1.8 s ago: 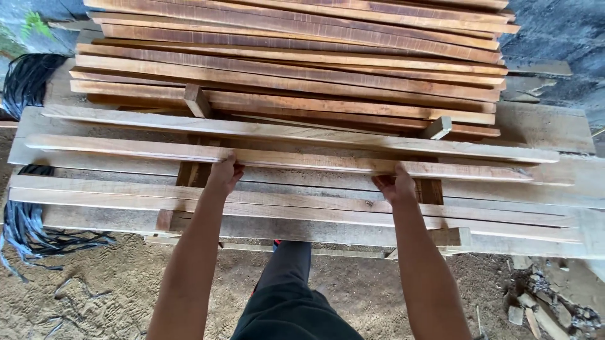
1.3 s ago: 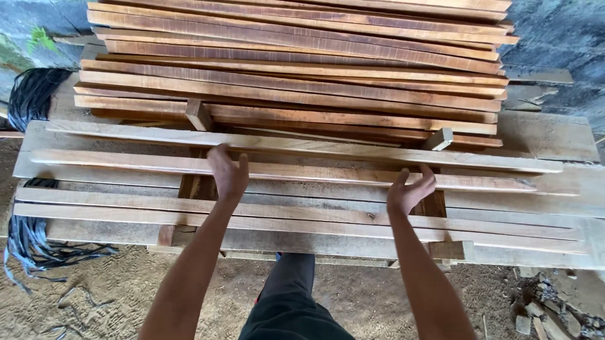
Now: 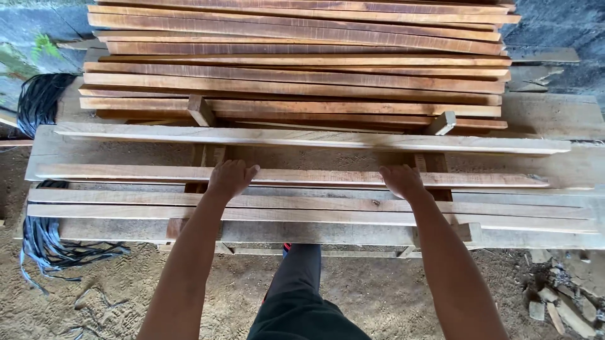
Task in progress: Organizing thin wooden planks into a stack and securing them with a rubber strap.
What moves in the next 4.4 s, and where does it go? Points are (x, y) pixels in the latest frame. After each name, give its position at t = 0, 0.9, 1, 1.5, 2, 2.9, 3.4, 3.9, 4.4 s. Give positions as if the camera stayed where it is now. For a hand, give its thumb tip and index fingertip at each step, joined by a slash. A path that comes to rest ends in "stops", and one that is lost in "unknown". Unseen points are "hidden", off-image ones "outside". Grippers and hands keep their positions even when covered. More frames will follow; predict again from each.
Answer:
pinkish wooden plank with chipped tip: (302, 177) (298, 191) (299, 191) (302, 196) (299, 195) (300, 196) (298, 197) (302, 200) (294, 200)
left hand: (256, 165)/(241, 175) (246, 186)/(237, 183) (243, 184)/(237, 182) (243, 179)/(234, 189) (243, 180)/(237, 182) (245, 185)/(233, 201) (239, 183)/(228, 197) (268, 190)/(256, 201) (261, 177)/(261, 177)
right hand: (381, 170)/(384, 184) (382, 195)/(396, 187) (383, 193)/(396, 189) (385, 182)/(393, 191) (385, 186)/(391, 188) (384, 187)/(396, 201) (391, 191)/(401, 205) (362, 194)/(373, 206) (360, 178)/(361, 171)

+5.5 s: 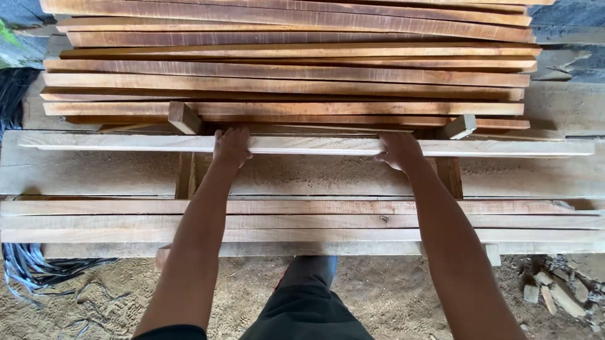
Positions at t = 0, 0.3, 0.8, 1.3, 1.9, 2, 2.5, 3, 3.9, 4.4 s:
long pale wooden plank: (310, 145) (312, 157) (318, 181) (313, 194) (308, 203) (309, 203) (307, 204) (311, 196) (314, 206) (323, 205)
left hand: (249, 155)/(245, 141) (249, 170)/(244, 154) (274, 170)/(250, 164) (270, 176)/(249, 180) (254, 181)/(249, 185) (251, 184)/(247, 186) (250, 190)/(245, 190) (259, 191)/(242, 180) (241, 190)/(238, 190) (226, 185)/(220, 193)
right hand: (377, 160)/(381, 140) (380, 164)/(384, 146) (371, 175)/(388, 169) (373, 178)/(388, 179) (372, 191)/(384, 192) (376, 192)/(383, 193) (382, 193)/(391, 190) (386, 194)/(394, 183) (399, 192)/(403, 192) (417, 187)/(432, 189)

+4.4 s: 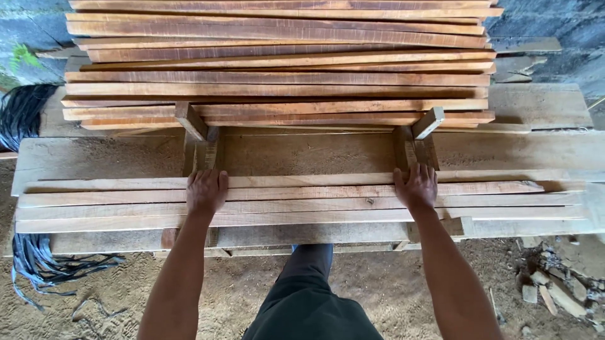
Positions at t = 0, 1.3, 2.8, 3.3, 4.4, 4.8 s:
left hand: (224, 172)/(219, 181) (254, 176)/(248, 178) (315, 183)/(309, 176) (356, 179)/(344, 176) (375, 180)/(365, 176) (379, 179)/(368, 177)
right hand: (396, 171)/(410, 172) (370, 178)/(382, 174) (367, 169)/(375, 179) (450, 180)/(454, 180) (463, 177)/(472, 185) (471, 176)/(474, 180)

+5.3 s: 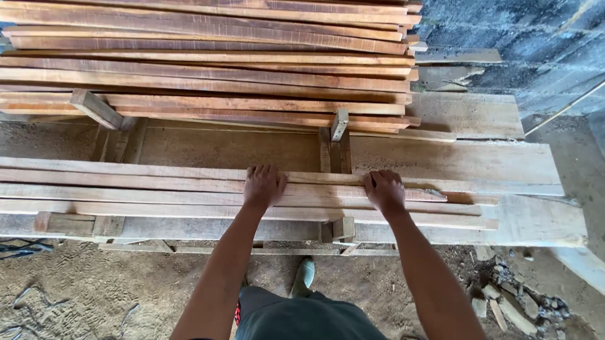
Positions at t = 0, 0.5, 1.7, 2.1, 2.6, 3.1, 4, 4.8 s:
long pale wooden plank: (213, 174) (206, 180) (211, 174) (213, 173) (215, 174) (201, 180) (163, 176) (168, 177)
left hand: (282, 175)/(275, 175) (277, 182)/(274, 179) (176, 173)/(170, 171) (174, 174)/(169, 170) (175, 175)/(173, 166) (50, 162)/(59, 162) (41, 167)/(42, 164) (44, 174)/(43, 168)
right hand: (367, 174)/(369, 178) (284, 187)/(304, 188) (276, 176)/(296, 176) (277, 176)/(295, 176) (254, 174)/(277, 175) (127, 176)/(156, 177) (123, 173)/(135, 168) (126, 179)/(140, 170)

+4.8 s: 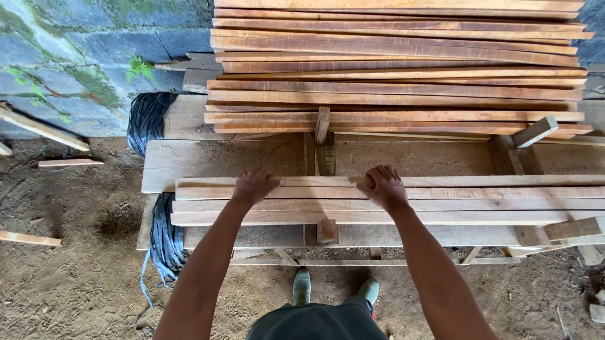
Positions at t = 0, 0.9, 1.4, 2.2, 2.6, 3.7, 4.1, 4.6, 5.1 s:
long pale wooden plank: (418, 181) (417, 179) (414, 180) (414, 180) (413, 176) (409, 179) (400, 184) (396, 183) (403, 179)
left hand: (279, 184)/(269, 179) (276, 174)/(265, 185) (271, 178)/(265, 177) (258, 173)/(250, 184) (245, 171)/(244, 179) (261, 207)/(258, 184) (259, 214)/(260, 189) (189, 180)/(188, 162) (189, 184)/(188, 172)
right hand: (356, 186)/(369, 177) (358, 177)/(367, 178) (358, 178)/(369, 177) (358, 177)/(368, 182) (361, 174)/(366, 176) (357, 188)/(369, 173) (277, 192)/(284, 168) (274, 201)/(276, 180) (272, 187)/(278, 178)

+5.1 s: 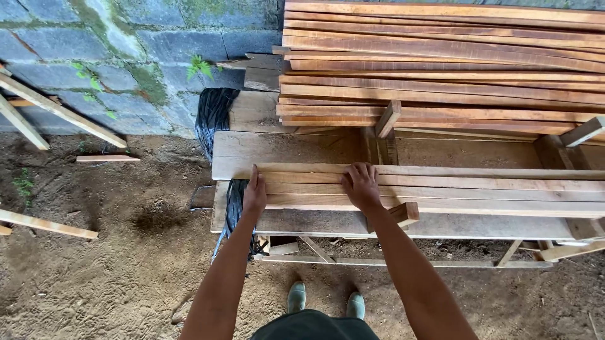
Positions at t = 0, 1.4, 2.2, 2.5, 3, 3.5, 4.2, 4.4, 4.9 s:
black rubber strap: hidden (226, 204) (353, 173) (407, 193) (434, 172) (452, 151) (494, 145) (504, 164) (485, 157)
left hand: (260, 174)/(256, 164) (241, 167)/(239, 173) (357, 180)/(356, 178) (374, 168)/(380, 172) (383, 157)/(390, 158) (378, 133)/(383, 133) (462, 153)/(461, 159) (455, 153)/(455, 159) (427, 150)/(429, 151)
right hand: (340, 179)/(345, 171) (329, 187)/(338, 165) (357, 189)/(360, 201) (422, 211)/(421, 211) (530, 205)/(518, 199) (553, 179)/(547, 178) (470, 160)/(468, 147) (473, 163)/(469, 159) (489, 162)/(482, 158)

